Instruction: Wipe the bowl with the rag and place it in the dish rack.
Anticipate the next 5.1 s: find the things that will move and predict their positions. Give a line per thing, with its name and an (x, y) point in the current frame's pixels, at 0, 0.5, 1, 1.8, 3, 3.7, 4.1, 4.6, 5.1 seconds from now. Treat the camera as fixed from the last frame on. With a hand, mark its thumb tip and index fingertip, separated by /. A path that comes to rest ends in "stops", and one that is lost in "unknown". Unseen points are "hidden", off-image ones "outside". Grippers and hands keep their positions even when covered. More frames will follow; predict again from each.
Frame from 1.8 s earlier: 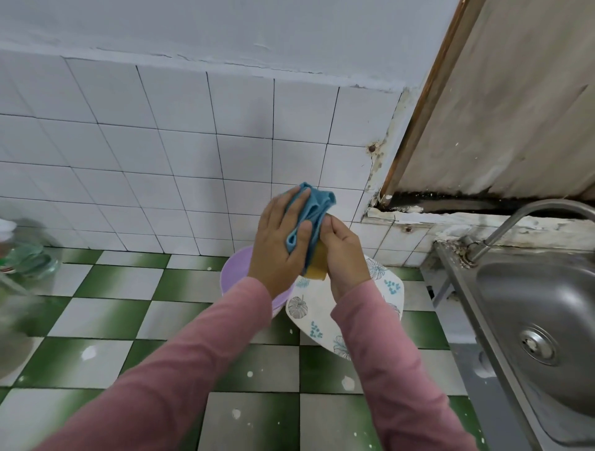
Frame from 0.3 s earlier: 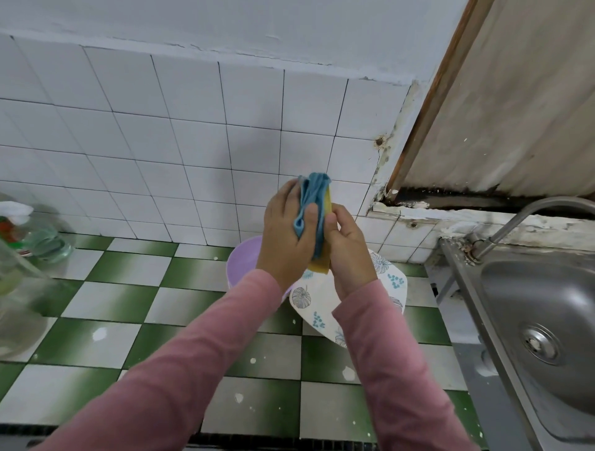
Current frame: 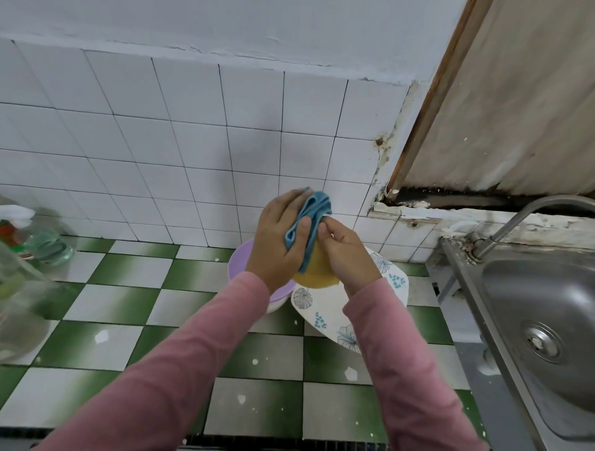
blue rag: (311, 221) (277, 236) (312, 238) (295, 245) (278, 239) (317, 261) (323, 286) (325, 287) (480, 331)
yellow bowl: (317, 261) (311, 245) (310, 276) (322, 237) (326, 268) (312, 262) (322, 257) (341, 270) (552, 395)
left hand: (301, 213)/(305, 196) (270, 230)/(277, 223) (311, 230)/(315, 208) (307, 253)/(294, 215) (289, 241)/(283, 236) (339, 280)/(336, 253) (322, 307)/(334, 283) (325, 289)/(334, 282) (480, 324)/(486, 313)
right hand: (317, 219)/(301, 221) (342, 234)/(331, 230) (313, 222)/(299, 219) (341, 230)/(327, 222) (358, 252)/(321, 257) (349, 255)/(305, 254) (358, 249)/(313, 253) (373, 267)/(326, 266) outside/(560, 394)

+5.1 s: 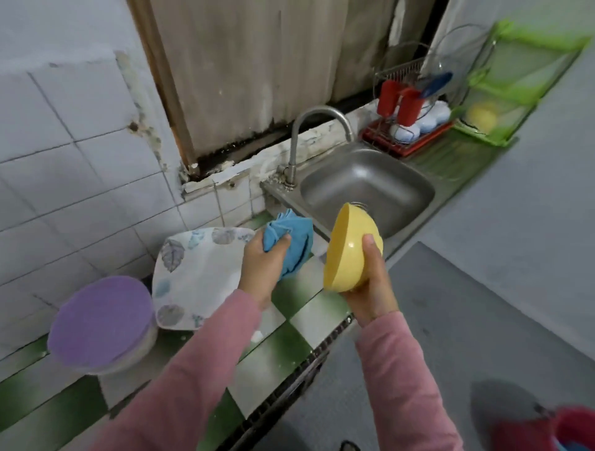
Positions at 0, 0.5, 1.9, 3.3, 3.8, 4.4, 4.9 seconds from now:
blue rag: (291, 240) (543, 221) (485, 114) (465, 122) (456, 151) (432, 258) (310, 336)
yellow bowl: (352, 247) (581, 262) (501, 121) (486, 121) (486, 121) hidden hidden
left hand: (288, 235)/(288, 224) (542, 217)/(545, 210) (485, 112)/(483, 110) (465, 124)/(461, 120) (457, 151)/(450, 150) (428, 259)/(427, 256) (303, 340)/(299, 340)
right hand: (361, 236)/(355, 243) outside (517, 106)/(515, 121) (486, 121)/(491, 119) (463, 148)/(462, 147) (429, 233)/(414, 236) (309, 282)/(300, 286)

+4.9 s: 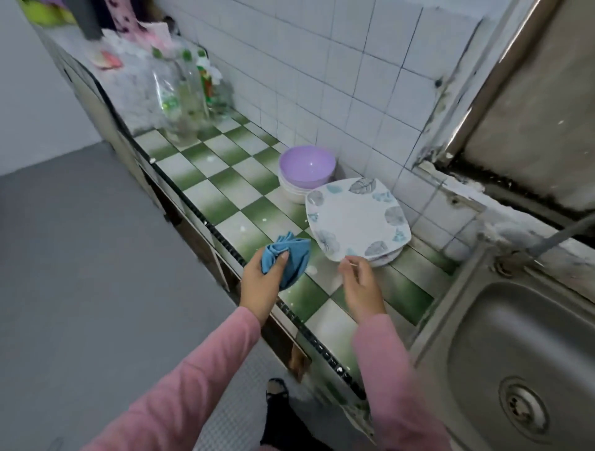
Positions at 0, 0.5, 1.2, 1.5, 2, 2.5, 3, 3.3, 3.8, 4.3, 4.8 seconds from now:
blue rag: (289, 258) (261, 170) (253, 130) (264, 126) (276, 121) (278, 120) (276, 121) (278, 126) (275, 131) stops
purple bowl: (307, 166) (307, 166) (308, 167) (309, 167) (316, 155) (319, 152) (324, 144) (329, 149) (326, 153) (328, 133) (328, 134)
left hand: (285, 250)/(284, 246) (259, 166)/(259, 163) (253, 124)/(253, 124) (264, 119)/(266, 120) (276, 114)/(278, 113) (280, 114)/(279, 112) (277, 114)/(278, 114) (278, 120)/(278, 120) (276, 123)/(277, 125) stops
right hand: (344, 261)/(341, 259) (313, 189)/(318, 198) (310, 174)/(322, 188) (316, 185)/(326, 180) (327, 171)/(334, 164) (331, 172)/(336, 163) (335, 164)/(340, 155) (336, 168)/(352, 156) (325, 175)/(346, 163) (323, 160)/(347, 142) (317, 156)/(343, 146)

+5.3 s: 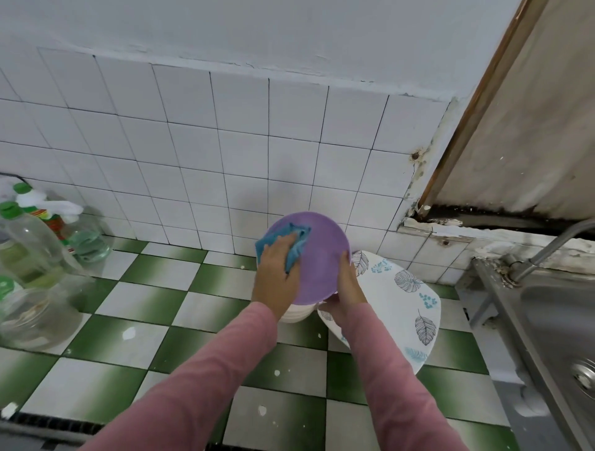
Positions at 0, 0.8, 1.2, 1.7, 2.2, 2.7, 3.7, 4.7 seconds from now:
blue rag: (285, 244) (306, 249) (289, 269) (289, 233) (319, 283) (287, 257) (309, 261) (318, 294)
purple bowl: (309, 258) (301, 255) (309, 263) (294, 261) (313, 260) (318, 271) (314, 264) (321, 263)
left hand: (297, 252)/(295, 231) (325, 272)/(325, 245) (308, 289)/(306, 271) (327, 263)/(307, 224) (347, 287)/(341, 292) (309, 293)/(322, 270) (313, 250)/(317, 253) (320, 308)/(315, 295)
right hand: (342, 249)/(328, 253) (351, 250)/(324, 254) (357, 247)/(332, 250) (345, 250)/(320, 258) (368, 242)/(332, 252) (366, 249)/(335, 254) (358, 240)/(330, 247) (364, 238)/(344, 245)

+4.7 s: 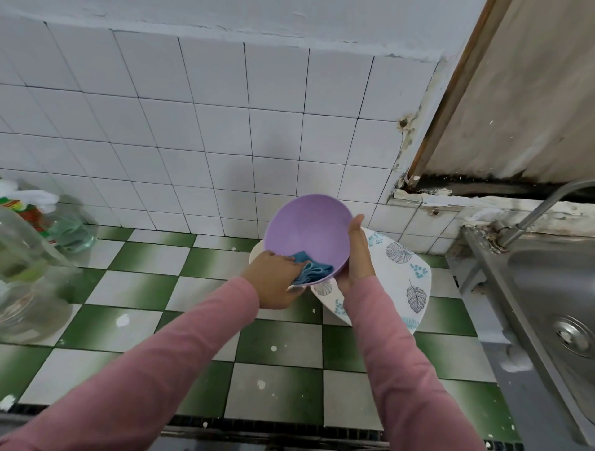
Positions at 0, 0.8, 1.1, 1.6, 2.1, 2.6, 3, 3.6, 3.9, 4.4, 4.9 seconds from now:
blue rag: (310, 270) (267, 251) (260, 263) (323, 215) (326, 215) (299, 204) (270, 227) (328, 216) (328, 219) (281, 216) (316, 242)
purple bowl: (311, 239) (321, 248) (322, 241) (319, 261) (313, 264) (308, 255) (318, 242) (310, 270) (312, 270) (322, 242) (328, 247)
left hand: (312, 283)/(306, 271) (297, 251)/(292, 243) (267, 242)/(270, 261) (329, 233)/(323, 202) (315, 215)/(322, 201) (288, 202)/(303, 201) (266, 223)/(286, 228) (313, 212)/(326, 200) (312, 216)/(328, 205) (272, 218)/(288, 213) (326, 278)/(320, 227)
right hand: (353, 211)/(334, 219) (345, 266)/(333, 254) (368, 242)/(357, 236) (335, 233)/(318, 236) (334, 233)/(321, 241) (340, 227)/(328, 240) (363, 236)/(346, 227) (335, 234)/(323, 231) (337, 235)/(322, 240) (365, 234)/(349, 223) (359, 236)/(338, 226)

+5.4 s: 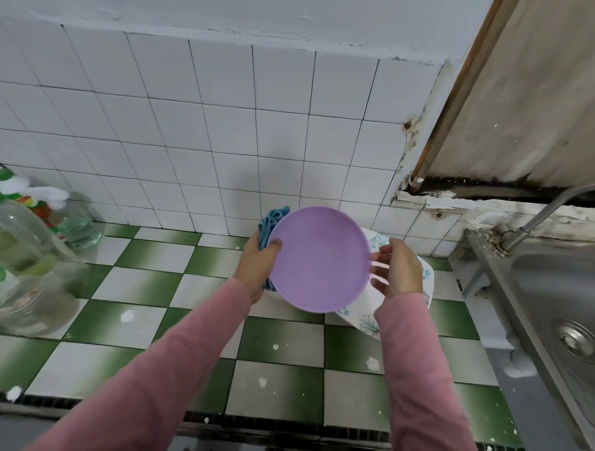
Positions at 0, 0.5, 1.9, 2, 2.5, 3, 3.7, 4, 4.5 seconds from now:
blue rag: (270, 232) (268, 234) (327, 295) (327, 297) (447, 295) outside outside outside outside
purple bowl: (319, 259) (331, 254) (331, 262) (336, 265) (542, 369) outside hidden outside outside
left hand: (279, 240)/(278, 225) (283, 224)/(279, 224) (317, 319)/(311, 310) (316, 315)/(304, 309) (451, 289)/(460, 286) outside outside outside outside
right hand: (388, 242)/(378, 248) (368, 243)/(327, 243) (375, 262)/(331, 262) (380, 264)/(335, 265) outside/(546, 351) unknown

